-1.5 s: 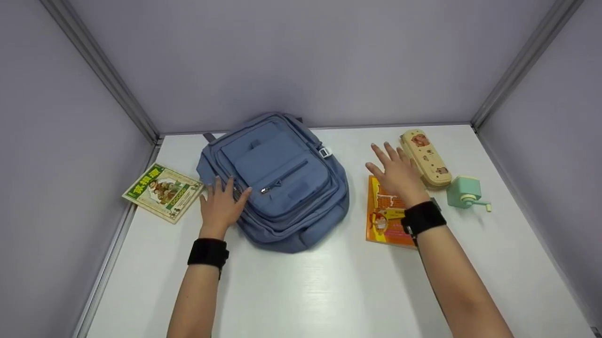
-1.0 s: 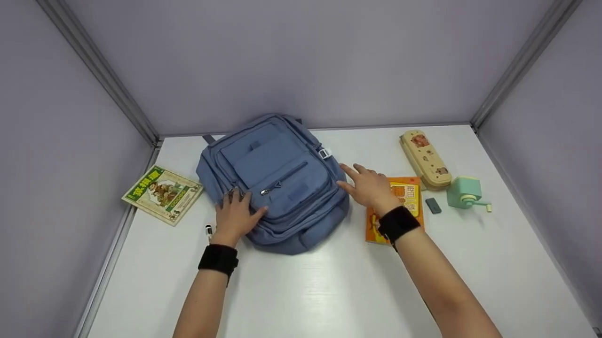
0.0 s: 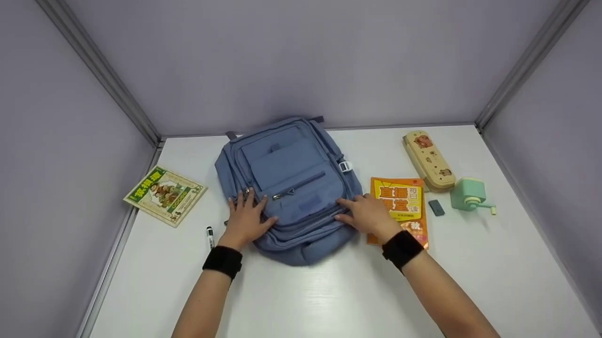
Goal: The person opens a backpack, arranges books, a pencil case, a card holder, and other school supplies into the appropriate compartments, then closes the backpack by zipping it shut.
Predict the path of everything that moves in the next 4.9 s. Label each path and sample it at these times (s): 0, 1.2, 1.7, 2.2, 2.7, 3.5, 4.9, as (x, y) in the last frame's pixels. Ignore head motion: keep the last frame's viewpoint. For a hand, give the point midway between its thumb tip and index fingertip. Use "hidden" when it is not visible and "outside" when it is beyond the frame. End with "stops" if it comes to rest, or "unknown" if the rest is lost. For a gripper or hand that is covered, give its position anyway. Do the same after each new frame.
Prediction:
blue backpack: (288, 189) (304, 188) stops
left hand: (274, 205) (265, 183) (243, 192) (248, 202) (251, 216) (288, 248) (305, 222)
right hand: (337, 208) (320, 208) (318, 206) stops

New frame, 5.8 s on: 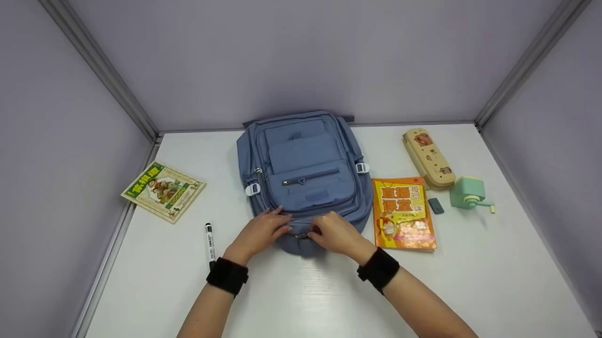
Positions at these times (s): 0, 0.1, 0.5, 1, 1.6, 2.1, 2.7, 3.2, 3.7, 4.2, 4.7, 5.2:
left hand: (294, 222) (293, 222) (293, 220) (292, 220) (292, 220) (295, 222) (335, 216) (322, 212) (320, 213) (319, 216) stops
right hand: (311, 232) (311, 233) (322, 230) (346, 224) (365, 213) (374, 209) (365, 213) (375, 207) (381, 194) (381, 184) (377, 172) (375, 167)

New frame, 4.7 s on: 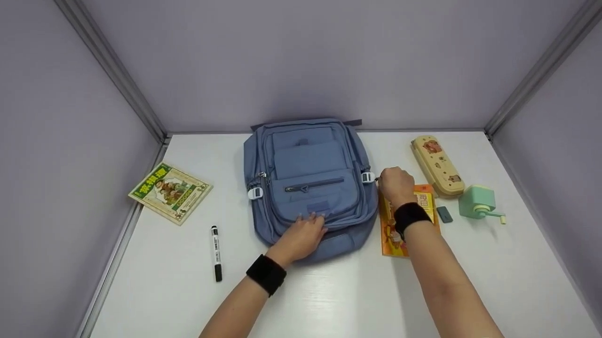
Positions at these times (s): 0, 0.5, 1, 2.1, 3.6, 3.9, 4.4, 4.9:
green and cream illustrated book: (171, 192) (171, 192) (171, 192) (171, 192) (171, 192) (171, 192) (172, 192) (186, 192)
left hand: (326, 225) (326, 224) (327, 224) (324, 209) (237, 179) (216, 194) (201, 203) (207, 216)
right hand: (384, 179) (382, 174) (380, 177) (332, 206) (345, 168) (350, 158) (350, 152) (349, 152)

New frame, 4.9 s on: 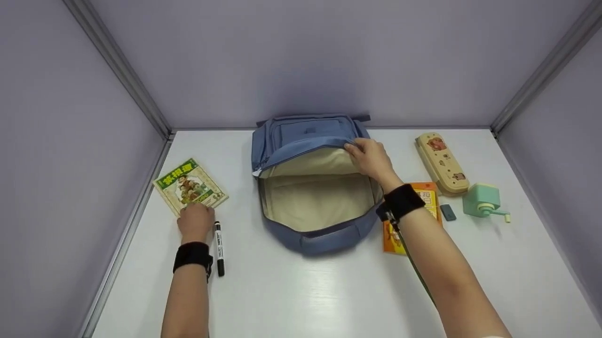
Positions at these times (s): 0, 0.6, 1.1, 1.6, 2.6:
green and cream illustrated book: (190, 188) (207, 187) (208, 187) (206, 188) (230, 132)
left hand: (211, 212) (206, 206) (199, 207) (198, 205) (209, 153)

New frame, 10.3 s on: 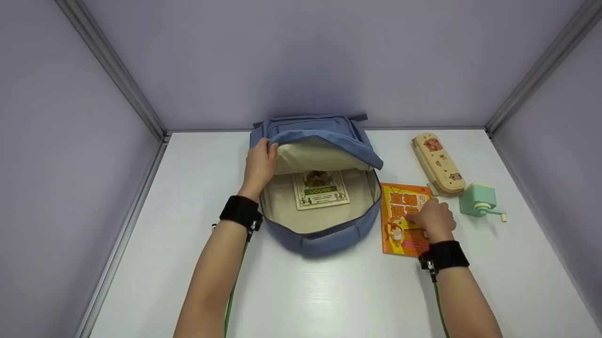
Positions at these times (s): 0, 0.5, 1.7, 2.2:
orange and yellow book: (407, 218) (404, 211) (404, 198) (408, 188)
right hand: (416, 212) (412, 213) (417, 200) (422, 180)

